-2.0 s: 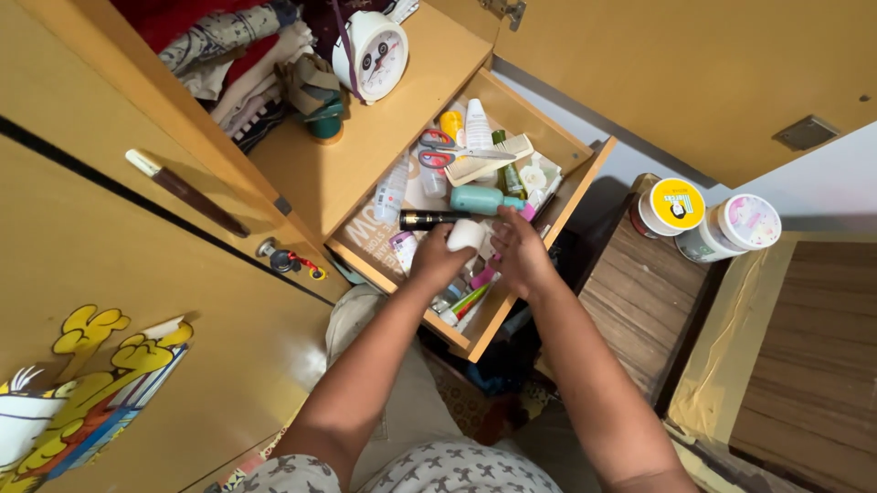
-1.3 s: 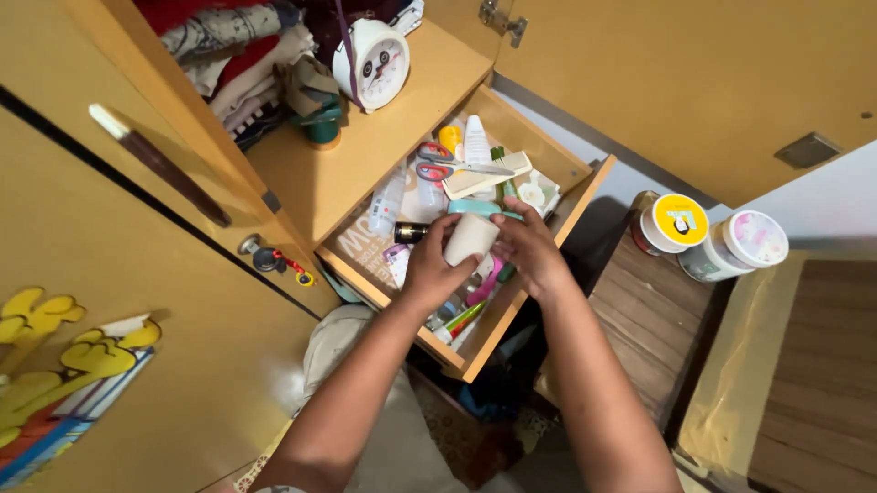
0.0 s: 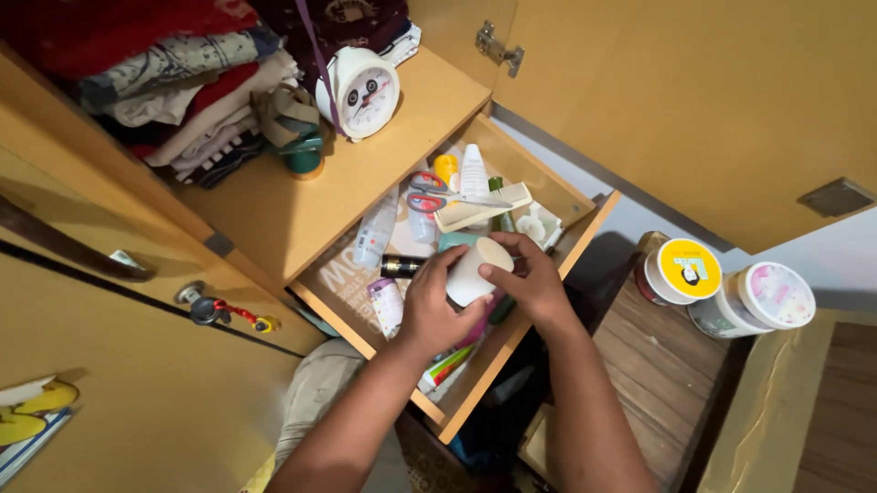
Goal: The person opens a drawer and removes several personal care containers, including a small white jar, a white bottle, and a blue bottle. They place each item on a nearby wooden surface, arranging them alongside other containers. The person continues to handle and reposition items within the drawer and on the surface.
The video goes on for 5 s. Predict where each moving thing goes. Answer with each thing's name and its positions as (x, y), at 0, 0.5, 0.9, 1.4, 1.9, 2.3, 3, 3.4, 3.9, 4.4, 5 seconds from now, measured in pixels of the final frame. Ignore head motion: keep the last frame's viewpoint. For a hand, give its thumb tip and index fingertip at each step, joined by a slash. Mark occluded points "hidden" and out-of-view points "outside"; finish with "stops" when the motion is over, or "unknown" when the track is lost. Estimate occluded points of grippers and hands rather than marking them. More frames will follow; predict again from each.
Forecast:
small white jar: (477, 273) (487, 284) (487, 291) (487, 292) (481, 275) (477, 279) (480, 278) (479, 278) (481, 277) (483, 285) (484, 291)
white jar lid: (493, 255) (502, 265) (502, 271) (503, 271) (509, 260) (503, 265) (506, 260) (505, 259) (507, 260) (501, 270) (497, 270)
left hand: (487, 295)/(464, 246) (495, 307)/(476, 251) (500, 310)/(485, 270) (505, 317)/(488, 273) (491, 300)/(488, 270) (470, 268)/(476, 274) (470, 268)/(478, 286) (469, 265)/(479, 290) (480, 268)/(486, 260) (492, 293)/(475, 265) (497, 301)/(489, 259)
right hand: (474, 270)/(489, 236) (473, 276)/(494, 253) (476, 278)/(498, 265) (478, 276)/(498, 266) (495, 257)/(503, 255) (483, 262)/(488, 260) (493, 255)/(496, 261) (494, 254)/(494, 263) (490, 256)/(497, 265) (474, 271)/(496, 274) (473, 273)/(492, 278)

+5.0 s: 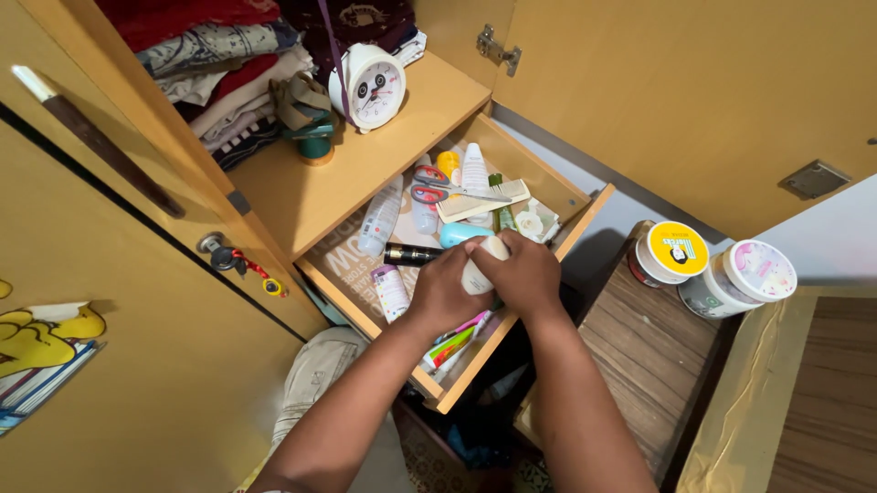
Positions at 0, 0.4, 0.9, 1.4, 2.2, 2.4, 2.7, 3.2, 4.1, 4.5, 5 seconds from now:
small white jar: (481, 268) (486, 276) (471, 255) (459, 248) (466, 251) (466, 250) (467, 250) (466, 250) (442, 236) (455, 238) (467, 237)
white jar lid: (493, 248) (527, 227) (526, 216) (513, 218) (485, 235) (484, 235) (484, 236) (481, 236) (449, 213) (461, 214) (477, 214)
left hand: (494, 279)/(486, 238) (503, 298)/(493, 247) (492, 275)/(464, 220) (483, 266)/(443, 219) (481, 262)/(458, 225) (480, 264)/(459, 226) (480, 263)/(459, 226) (481, 266)/(458, 225) (466, 245)/(439, 227) (436, 229)/(465, 235) (421, 228)/(467, 229)
right hand: (471, 249)/(489, 257) (514, 226)/(518, 243) (512, 220)/(532, 203) (509, 222)/(516, 197) (471, 257)/(483, 207) (470, 258)/(481, 209) (467, 260)/(479, 211) (486, 231)/(478, 210) (484, 257)/(489, 202) (454, 291)/(483, 196) (457, 270)/(484, 203)

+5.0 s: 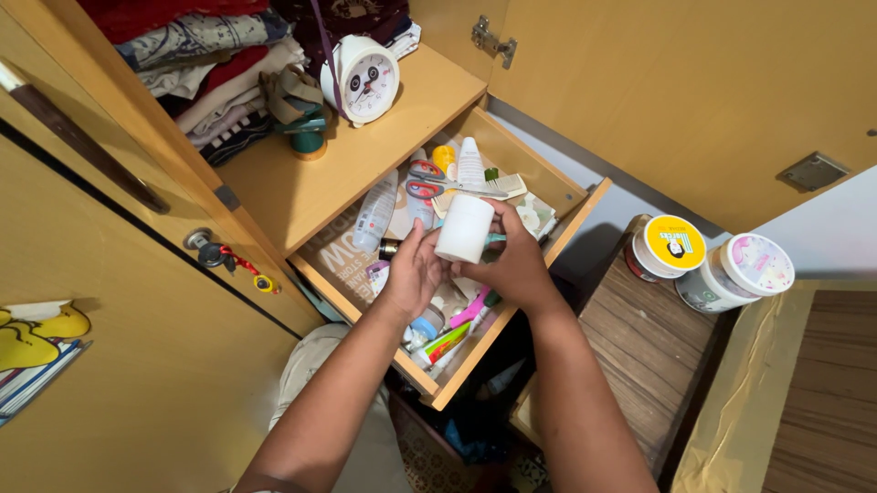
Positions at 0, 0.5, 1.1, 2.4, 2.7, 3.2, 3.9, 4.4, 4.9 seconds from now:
small white jar: (463, 230) (467, 238) (461, 238) (463, 249) stops
white jar lid: (473, 207) (467, 215) (463, 212) (463, 224) stops
left hand: (417, 222)/(463, 222) (468, 256)/(444, 214) (450, 280)/(446, 206) (449, 270)/(451, 213) stops
right hand: (453, 264)/(480, 196) (456, 272)/(474, 196) (450, 278)/(472, 203) (461, 279)/(468, 208) stops

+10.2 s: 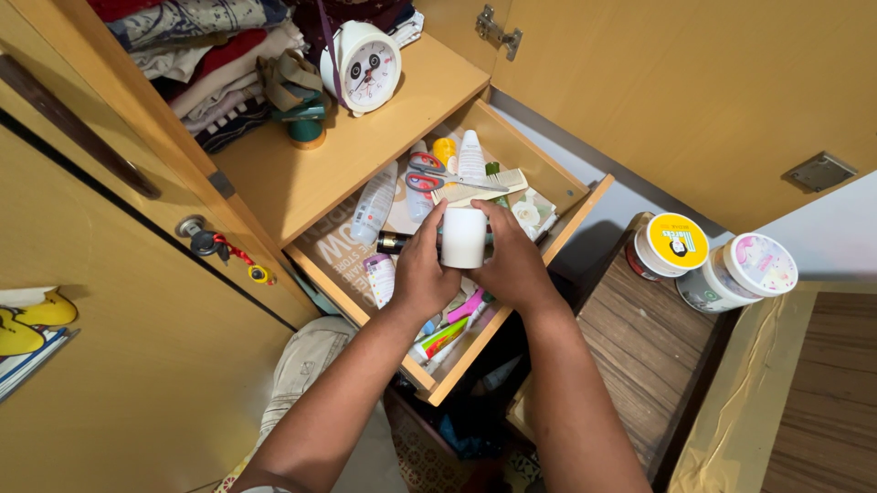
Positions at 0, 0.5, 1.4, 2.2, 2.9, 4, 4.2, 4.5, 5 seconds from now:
small white jar: (463, 240) (463, 238) (470, 233) (442, 223) (454, 229) (455, 229) (456, 229) (456, 228) (470, 230)
white jar lid: (465, 215) (465, 215) (472, 209) (436, 197) (453, 199) (454, 199) (454, 199) (455, 200) (474, 209)
left hand: (450, 259)/(443, 200) (448, 261)/(441, 199) (461, 242)/(459, 229) (439, 236)/(436, 236) (451, 242)/(444, 237) (453, 243)/(445, 240) (453, 243)/(445, 241) (454, 241)/(446, 237) (457, 240)/(453, 212)
right hand: (457, 270)/(473, 201) (454, 269)/(473, 200) (463, 254)/(478, 193) (487, 213)/(482, 194) (455, 232)/(450, 218) (453, 232)/(448, 222) (454, 232)/(448, 222) (461, 236)/(469, 220) (481, 245)/(486, 217)

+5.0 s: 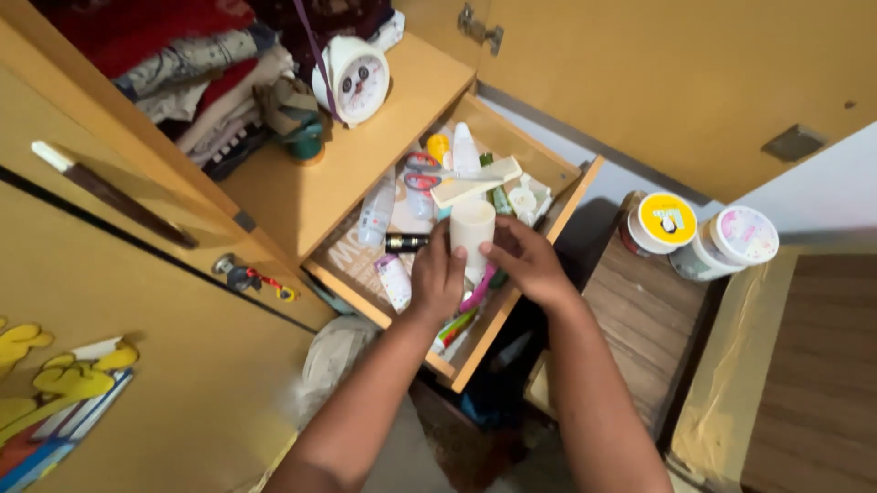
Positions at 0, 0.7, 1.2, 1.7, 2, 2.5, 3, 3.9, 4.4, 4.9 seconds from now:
small white jar: (471, 233) (539, 250) (666, 294) (704, 294) (706, 291) (724, 290) stops
white jar lid: (473, 212) (552, 225) (672, 287) (712, 290) (712, 286) (732, 286) stops
left hand: (461, 247)/(454, 219) (527, 270)/(519, 232) (637, 304)/(643, 275) (673, 310)/(684, 280) (665, 305)/(680, 280) (676, 316)/(694, 291) (680, 320)/(695, 294) stops
right hand: (483, 245)/(485, 218) (549, 268)/(564, 240) (677, 326)/(695, 305) (676, 333)/(725, 328) (665, 336)/(722, 326) (682, 334)/(728, 323) (686, 334)/(731, 321) stops

